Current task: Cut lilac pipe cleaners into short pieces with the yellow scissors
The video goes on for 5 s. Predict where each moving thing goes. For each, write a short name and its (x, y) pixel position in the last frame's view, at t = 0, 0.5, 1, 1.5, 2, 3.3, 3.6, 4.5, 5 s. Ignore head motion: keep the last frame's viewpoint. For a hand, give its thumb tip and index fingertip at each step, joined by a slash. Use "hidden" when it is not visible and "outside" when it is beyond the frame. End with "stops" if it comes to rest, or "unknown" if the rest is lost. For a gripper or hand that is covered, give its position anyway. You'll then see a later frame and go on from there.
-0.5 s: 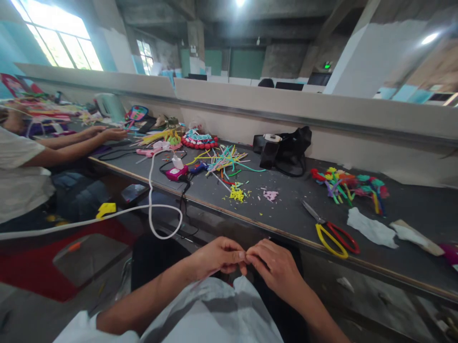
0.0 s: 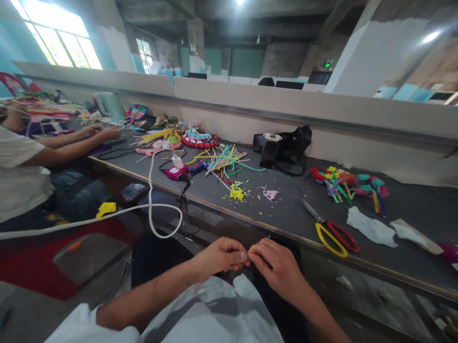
lilac pipe cleaner: (220, 268) (220, 264) (222, 268) (226, 264) (229, 260) (254, 250) (256, 256) (254, 245) (255, 253)
left hand: (251, 255)/(249, 266) (248, 249)/(244, 257) (252, 256)/(249, 260) (247, 271)/(248, 276) (255, 258)/(251, 265) (250, 254)/(252, 260) (252, 262)/(256, 268) (250, 248)/(254, 252) (250, 260)/(255, 264)
right hand: (252, 255)/(251, 263) (258, 249)/(251, 248) (257, 253)/(250, 253) (254, 270)/(253, 274) (260, 253)/(258, 253) (261, 257)/(256, 262) (260, 250)/(258, 255) (258, 253)/(253, 259) (259, 247)/(258, 254)

